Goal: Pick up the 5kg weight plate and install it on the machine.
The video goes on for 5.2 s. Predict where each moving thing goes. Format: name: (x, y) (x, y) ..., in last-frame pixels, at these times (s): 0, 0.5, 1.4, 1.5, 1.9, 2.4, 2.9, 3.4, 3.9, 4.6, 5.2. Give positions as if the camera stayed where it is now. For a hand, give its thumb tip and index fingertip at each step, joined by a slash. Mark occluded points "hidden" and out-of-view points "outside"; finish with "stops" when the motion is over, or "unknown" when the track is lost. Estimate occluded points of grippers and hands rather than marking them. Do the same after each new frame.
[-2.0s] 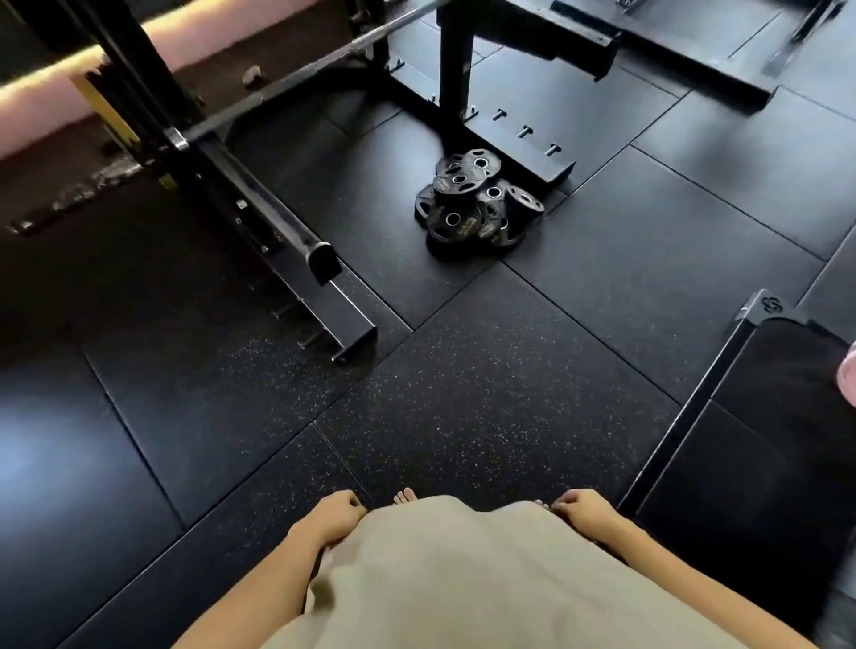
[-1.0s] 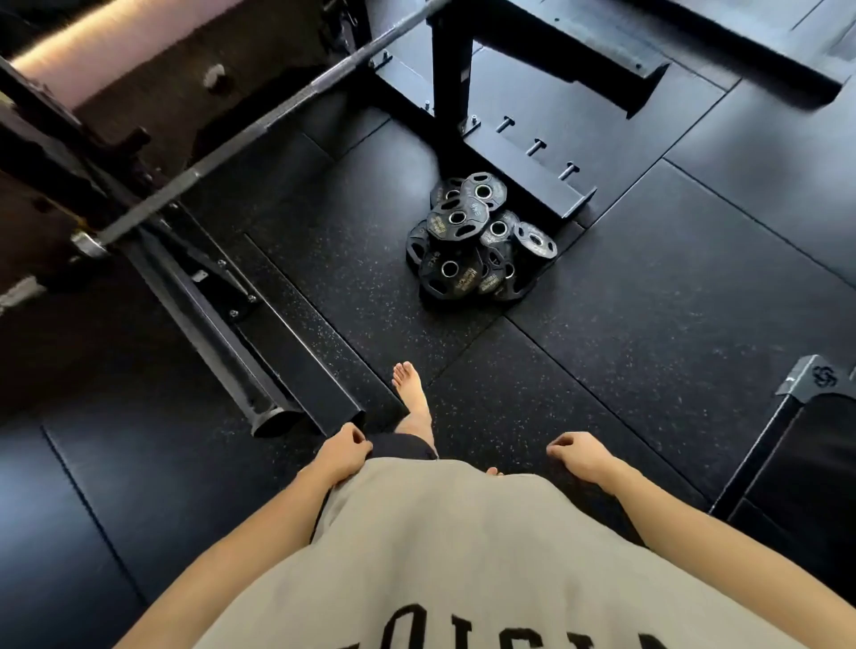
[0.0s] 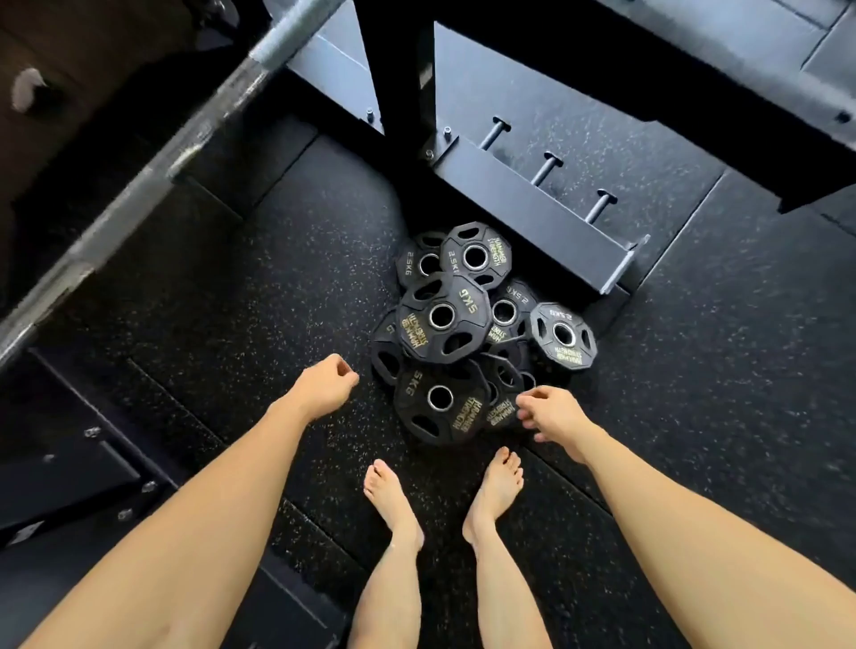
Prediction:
black 5kg weight plate: (443, 317) (443, 318) (435, 338) (433, 334) (410, 377) hidden hidden hidden hidden hidden hidden
left hand: (355, 372)/(349, 377) (406, 295)/(399, 288) (396, 329)/(388, 319) (388, 327)/(379, 315) (244, 313)/(269, 341) unknown
right hand: (520, 402)/(516, 408) (461, 344)/(470, 357) (479, 351)/(481, 347) (486, 346)/(488, 339) (554, 338)/(560, 344) unknown

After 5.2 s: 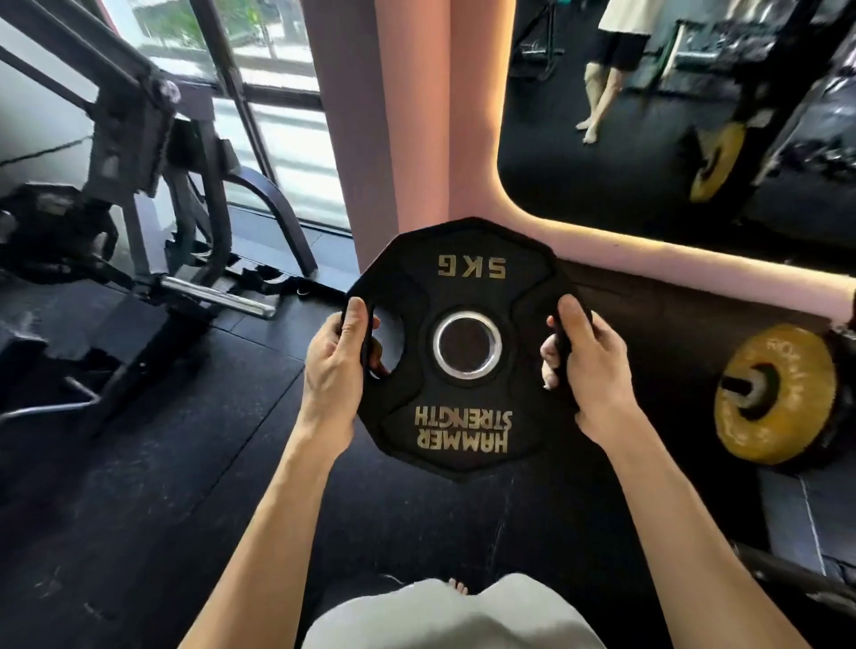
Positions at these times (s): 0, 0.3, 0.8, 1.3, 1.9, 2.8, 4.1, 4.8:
black 5kg weight plate: (467, 345) (475, 253) (534, 177) (641, 161) (827, 146) outside outside outside
left hand: (355, 299)/(380, 327) (397, 178)/(413, 207) (474, 82)/(482, 99) (595, 39)/(595, 67) outside/(753, 3) outside outside outside
right hand: (563, 296)/(548, 324) (542, 192)/(531, 217) (569, 103)/(558, 124) (677, 68)/(661, 80) (815, 1)/(790, 33) outside outside outside

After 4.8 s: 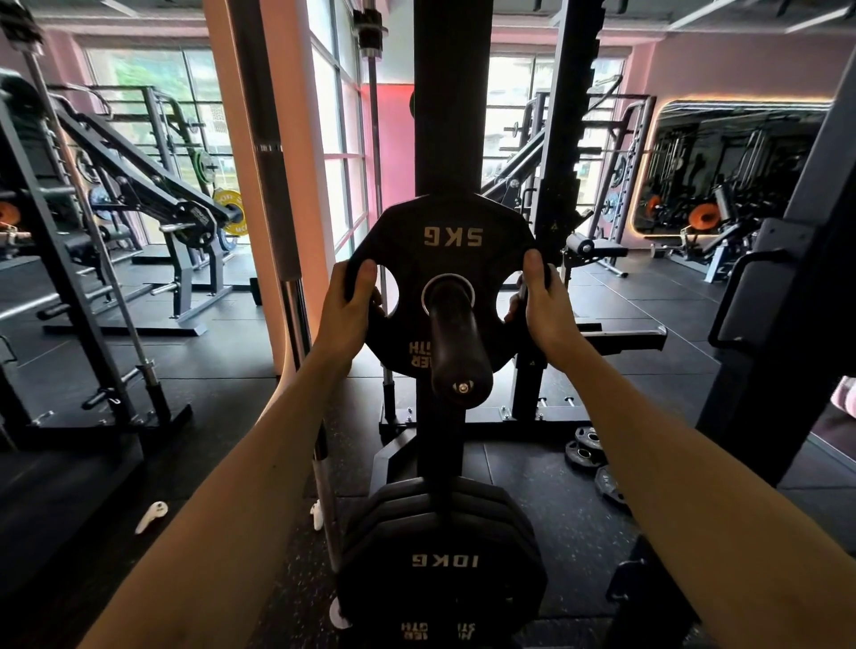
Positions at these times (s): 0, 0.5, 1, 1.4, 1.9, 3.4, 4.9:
left hand: (371, 264)/(374, 265) (375, 372)/(362, 364) outside outside outside unknown
right hand: (529, 253)/(516, 277) (510, 370)/(518, 382) outside outside unknown

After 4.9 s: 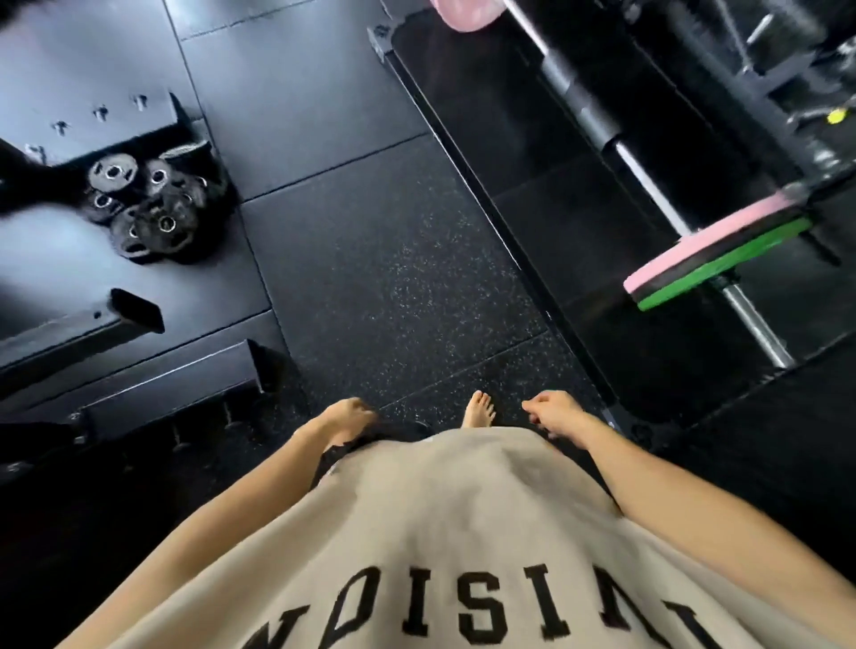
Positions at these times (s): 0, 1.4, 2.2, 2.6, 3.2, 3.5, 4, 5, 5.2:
black 5kg weight plate: (167, 225) (167, 225) (167, 225) (167, 225) (171, 224) (153, 210) (32, 133) outside outside
left hand: (369, 405)/(365, 411) (163, 131)/(173, 142) (104, 186)/(112, 188) (170, 236)/(175, 238) (191, 238)/(193, 249) (167, 226)/(173, 245) (42, 160)/(41, 171) outside outside
right hand: (520, 395)/(524, 403) (190, 33)/(203, 42) (86, 116)/(98, 116) (137, 185)/(145, 185) (159, 203)/(157, 199) (141, 187)/(139, 187) (35, 106)/(33, 108) outside outside

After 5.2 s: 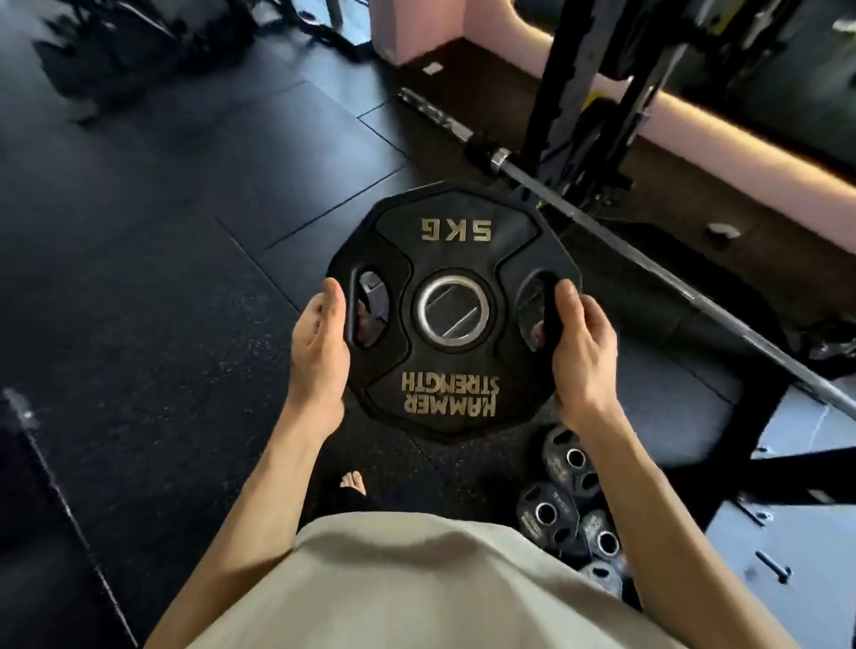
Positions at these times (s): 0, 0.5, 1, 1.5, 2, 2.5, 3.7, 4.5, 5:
black 5kg weight plate: (452, 310) (63, 211) (39, 72) outside outside outside outside outside outside
left hand: (324, 274)/(356, 297) outside outside outside outside outside outside outside outside
right hand: (549, 277)/(532, 313) (166, 160)/(170, 198) (113, 27)/(117, 58) outside outside outside outside outside outside

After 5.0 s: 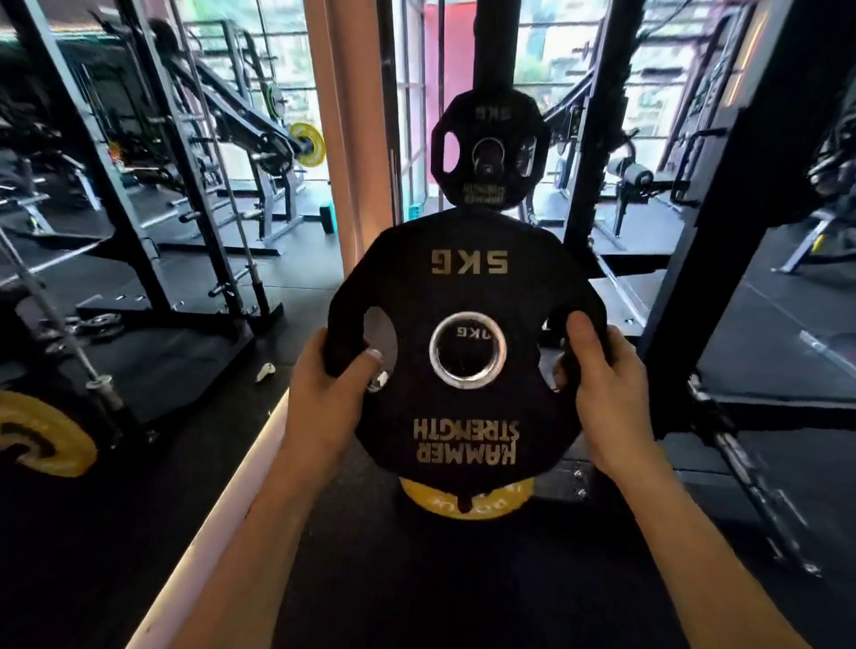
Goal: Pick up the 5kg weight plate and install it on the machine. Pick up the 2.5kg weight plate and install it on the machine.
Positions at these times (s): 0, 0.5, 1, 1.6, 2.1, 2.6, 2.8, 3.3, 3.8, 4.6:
black 5kg weight plate: (467, 351) (485, 154) (487, 151) (489, 161) (489, 153) (489, 154) (489, 152) (490, 159) hidden hidden
left hand: (380, 345)/(370, 329) (417, 164)/(411, 158) (431, 163)/(428, 156) (442, 174)/(437, 152) (449, 165)/(439, 149) (450, 167)/(443, 160) (450, 180)/(439, 180) (441, 350)/(430, 356) (417, 545)/(404, 547) outside
right hand: (578, 308)/(565, 339) (572, 129)/(564, 161) (555, 127)/(547, 157) (551, 140)/(540, 157) (543, 137)/(533, 149) (542, 137)/(537, 153) (530, 175)/(540, 187) (524, 338)/(529, 354) (523, 530)/(527, 551) outside

